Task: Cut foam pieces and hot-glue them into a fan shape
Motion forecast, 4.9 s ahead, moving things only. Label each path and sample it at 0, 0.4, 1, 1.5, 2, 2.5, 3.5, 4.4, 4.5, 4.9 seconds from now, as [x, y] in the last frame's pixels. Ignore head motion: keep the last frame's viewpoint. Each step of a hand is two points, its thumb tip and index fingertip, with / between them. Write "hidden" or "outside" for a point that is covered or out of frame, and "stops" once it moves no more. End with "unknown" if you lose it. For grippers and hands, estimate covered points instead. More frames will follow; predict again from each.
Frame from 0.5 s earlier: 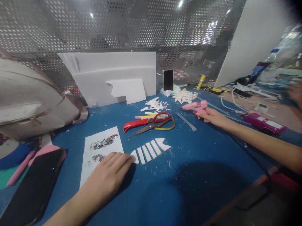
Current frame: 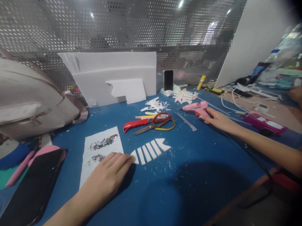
right hand: [200, 115]/[199, 111] [216, 129]/[212, 128] [149, 159]/[139, 149] [149, 167]/[138, 154] [149, 166]/[139, 151] [149, 166]/[139, 151] [144, 136]/[139, 142] [149, 138]/[151, 140] [153, 138]/[155, 140] [165, 138]/[165, 141]

